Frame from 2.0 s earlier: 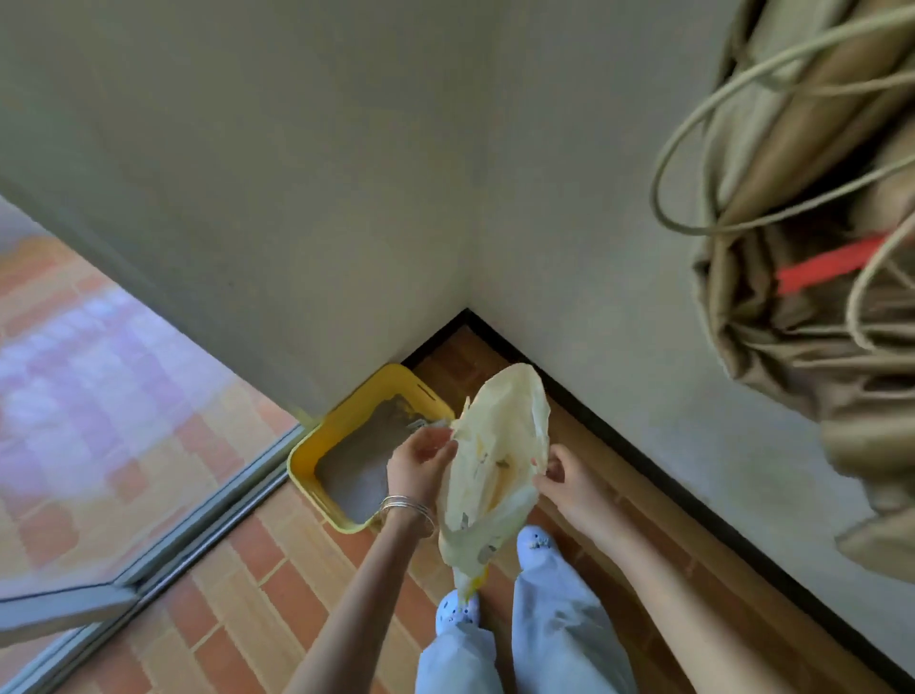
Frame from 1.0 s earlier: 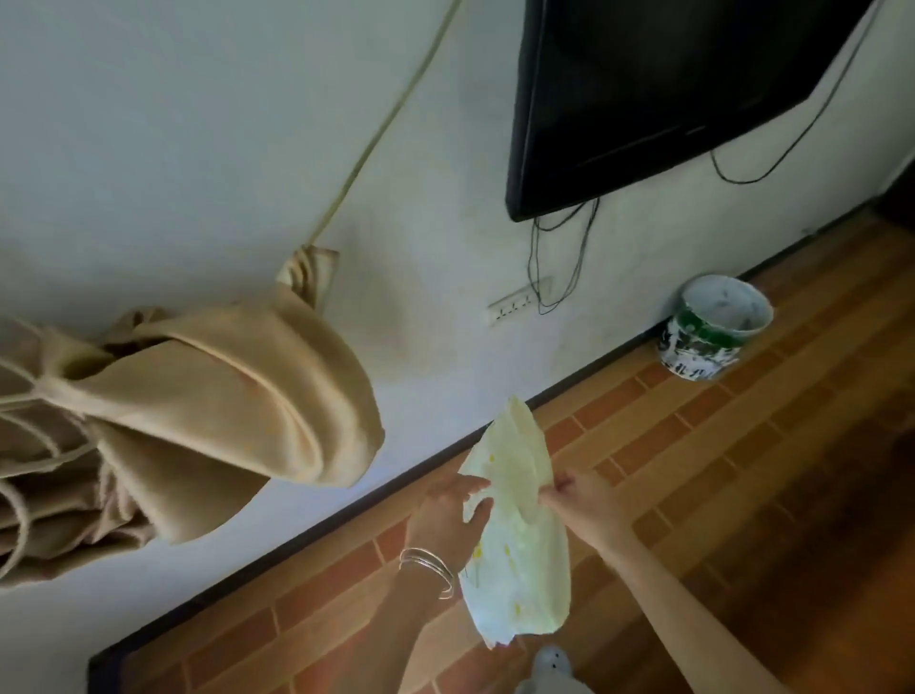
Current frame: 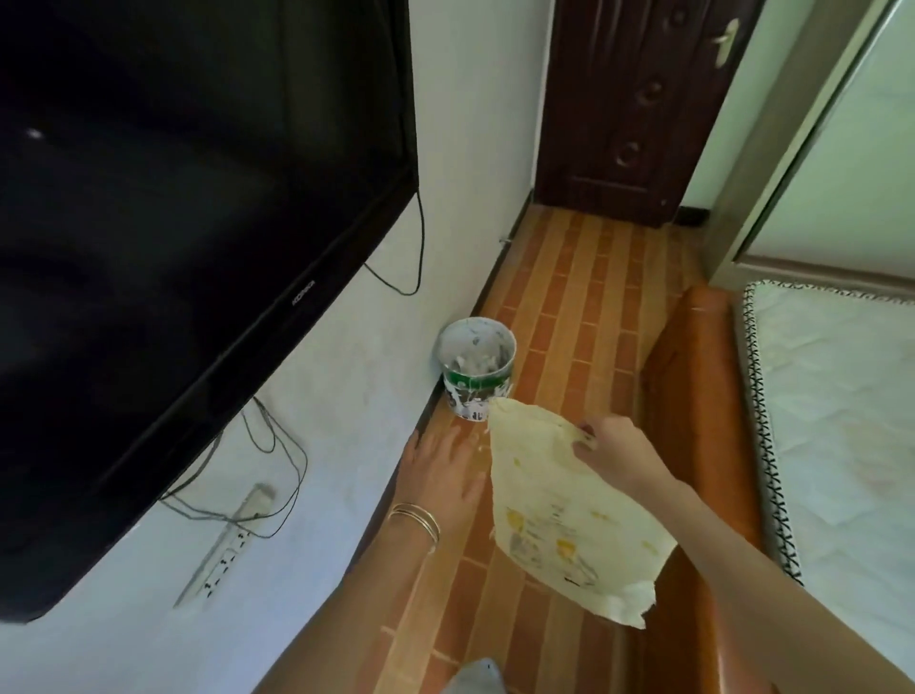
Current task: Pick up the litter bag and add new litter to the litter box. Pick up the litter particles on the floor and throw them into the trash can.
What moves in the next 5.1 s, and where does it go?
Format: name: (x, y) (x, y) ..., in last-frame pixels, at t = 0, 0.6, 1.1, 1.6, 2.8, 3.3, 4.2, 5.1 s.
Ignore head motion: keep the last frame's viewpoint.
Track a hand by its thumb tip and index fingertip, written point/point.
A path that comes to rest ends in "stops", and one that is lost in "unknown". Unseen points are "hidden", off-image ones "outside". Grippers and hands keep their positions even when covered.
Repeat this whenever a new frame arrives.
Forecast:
pale yellow plastic litter bag: (569, 512) (596, 333) (624, 248) (581, 185) (556, 134) (547, 128) (545, 174) (538, 186)
left hand: (480, 465)/(476, 425) (539, 328)/(527, 325) (568, 243)/(556, 233) (534, 198)/(523, 191) (535, 129)/(523, 133) (528, 125)/(520, 125) (536, 172)/(525, 173) (543, 100)/(527, 97)
right hand: (576, 440)/(576, 429) (606, 289)/(603, 284) (621, 208)/(614, 209) (584, 162)/(579, 162) (559, 118)/(553, 123) (549, 114)/(545, 119) (537, 166)/(534, 169) (543, 99)/(528, 91)

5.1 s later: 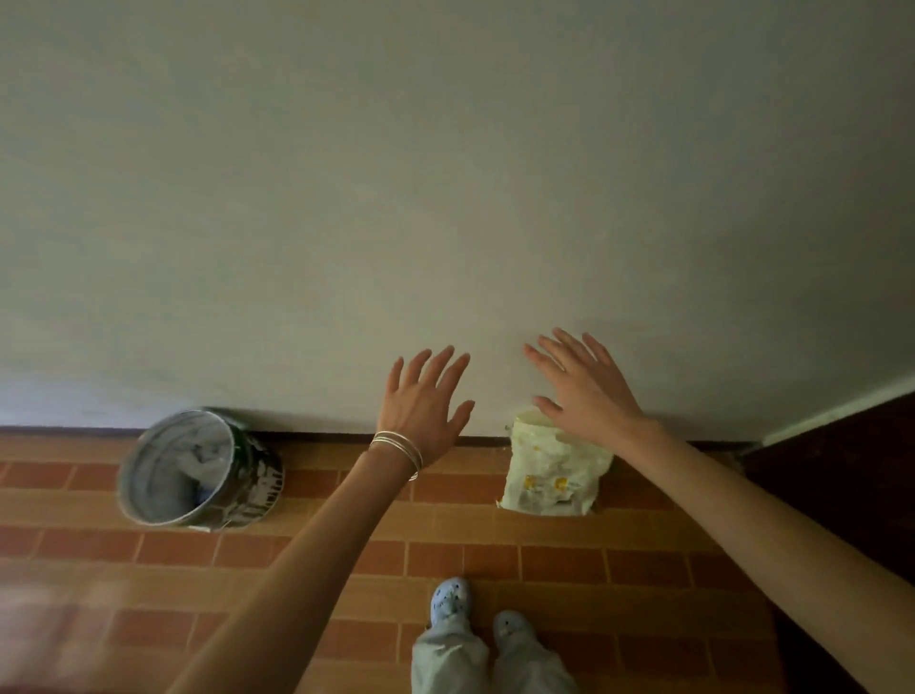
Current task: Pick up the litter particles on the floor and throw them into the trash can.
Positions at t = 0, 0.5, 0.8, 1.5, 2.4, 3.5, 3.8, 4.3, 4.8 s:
left hand: (471, 395)/(464, 346) (45, 625)/outside outside outside outside outside outside outside outside
right hand: (532, 393)/(527, 339) (169, 518)/(111, 439) outside outside outside outside outside outside outside

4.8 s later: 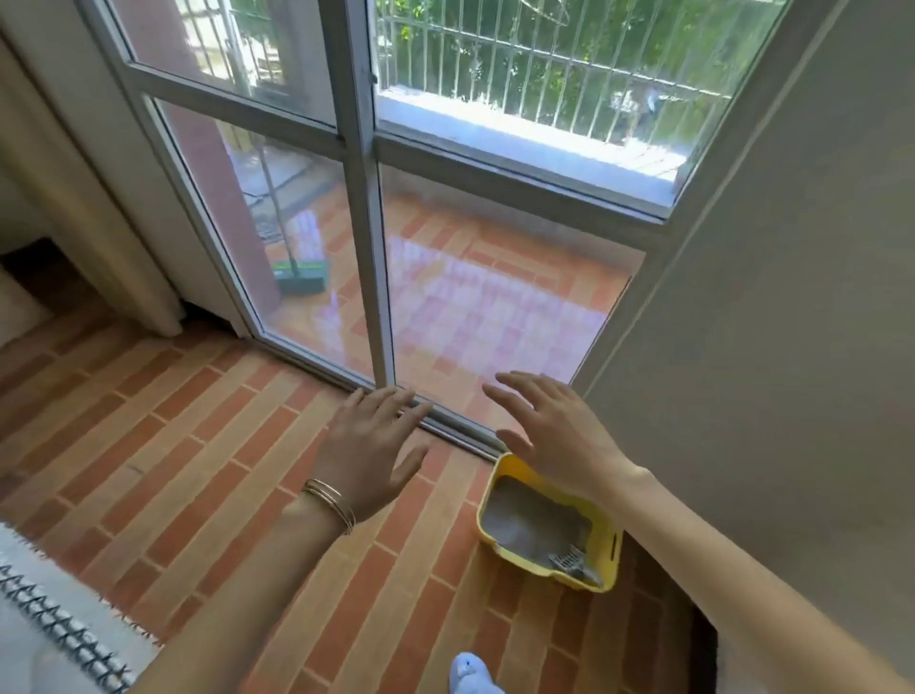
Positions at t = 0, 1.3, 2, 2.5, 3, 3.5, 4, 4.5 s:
left hand: (423, 443)/(421, 412) (418, 506)/(421, 497) (402, 514)/(411, 509) (402, 519)/(413, 514) (392, 517)/(402, 511) (396, 516)/(406, 511) (406, 522)/(416, 518) (401, 522)/(412, 518)
right hand: (499, 437)/(491, 390) (448, 525)/(453, 510) (447, 518)/(447, 517) (416, 507)/(414, 505) (408, 495)/(410, 494) (423, 502)/(422, 500) (433, 508)/(428, 506) (423, 514)/(425, 512)

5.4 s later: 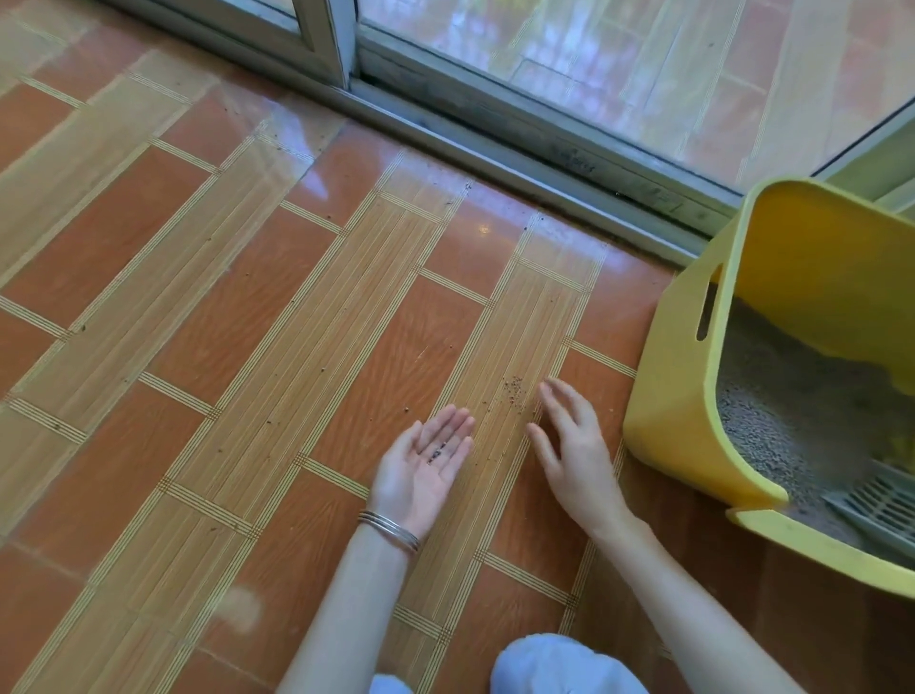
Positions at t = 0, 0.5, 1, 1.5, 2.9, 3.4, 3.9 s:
left hand: (429, 423)/(464, 413) (414, 420)/(448, 410) (408, 424)/(442, 412) (412, 428)/(446, 419) (410, 431)/(445, 419) (427, 437)/(460, 429) (417, 439)/(450, 428)
right hand: (530, 426)/(542, 383) (505, 395)/(513, 351) (515, 421)/(520, 382) (488, 426)/(490, 422) (482, 431)/(486, 417) (483, 415)/(484, 421) (510, 444)/(513, 428)

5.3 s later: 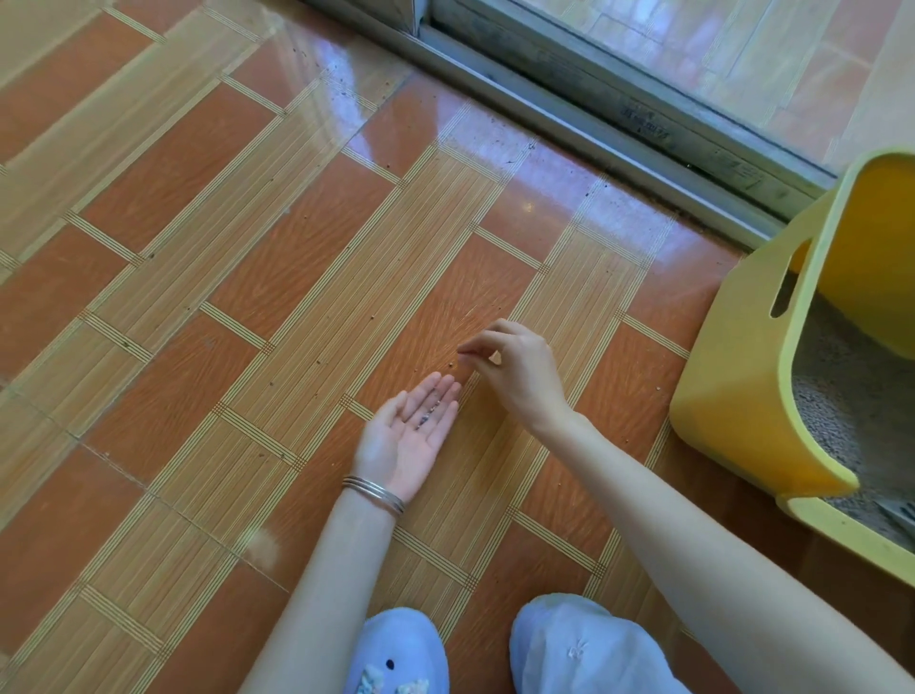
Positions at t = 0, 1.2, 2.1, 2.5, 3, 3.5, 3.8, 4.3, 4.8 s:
small bunch of grey litter granules: (427, 415) (426, 424) (451, 420) (450, 422) (447, 424) (465, 436) (512, 444) (533, 472) (448, 436)
left hand: (416, 391)/(448, 379) (411, 401)/(445, 389) (441, 397)/(475, 387) (439, 397)/(473, 389) (436, 398)/(469, 390) (454, 410)/(489, 404) (502, 418)/(538, 414) (530, 444)/(568, 446) (441, 413)/(475, 405)
right hand: (459, 357)/(461, 353) (472, 370)/(485, 368) (536, 401)/(535, 366) (519, 405)/(518, 374) (505, 389)/(511, 381) (519, 389)/(524, 398) (570, 435)/(571, 431) (587, 476)/(590, 474) (513, 410)/(519, 380)

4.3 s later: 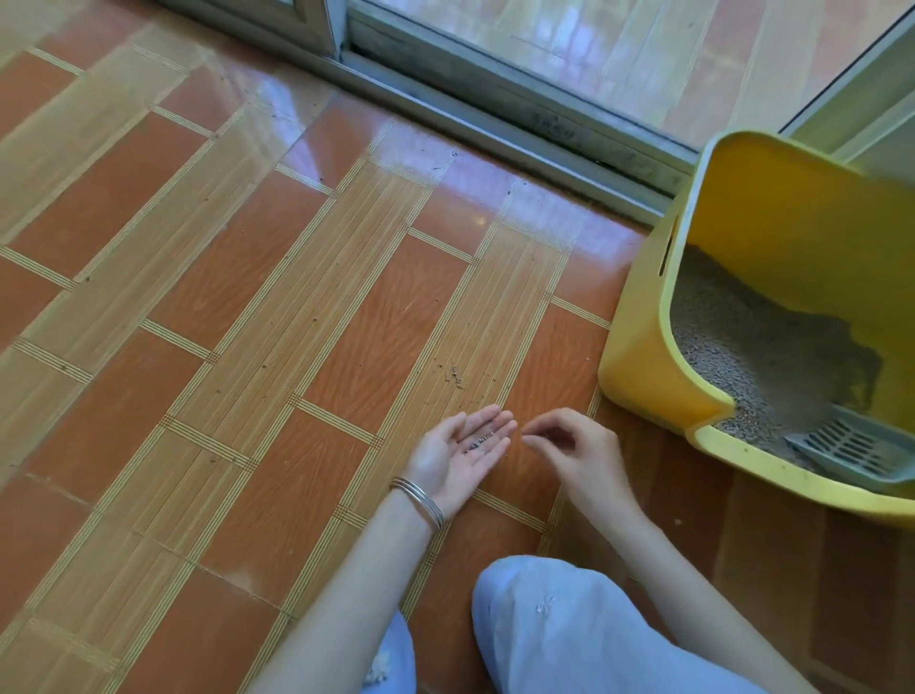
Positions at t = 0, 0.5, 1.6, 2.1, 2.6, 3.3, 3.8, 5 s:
small bunch of grey litter granules: (476, 444) (395, 421) (397, 415) (392, 419) (384, 421) (413, 416) (368, 419) (376, 431)
left hand: (472, 419)/(506, 416) (386, 400)/(417, 388) (386, 395)/(417, 385) (380, 400)/(411, 390) (374, 399)/(404, 387) (402, 396)/(434, 389) (356, 399)/(388, 386) (364, 410)/(396, 399)
right hand: (525, 440)/(526, 437) (456, 392)/(459, 364) (450, 364)/(450, 352) (449, 367)/(452, 382) (479, 392)/(483, 375) (439, 369)/(437, 357) (438, 411)/(423, 376) (440, 401)/(444, 382)

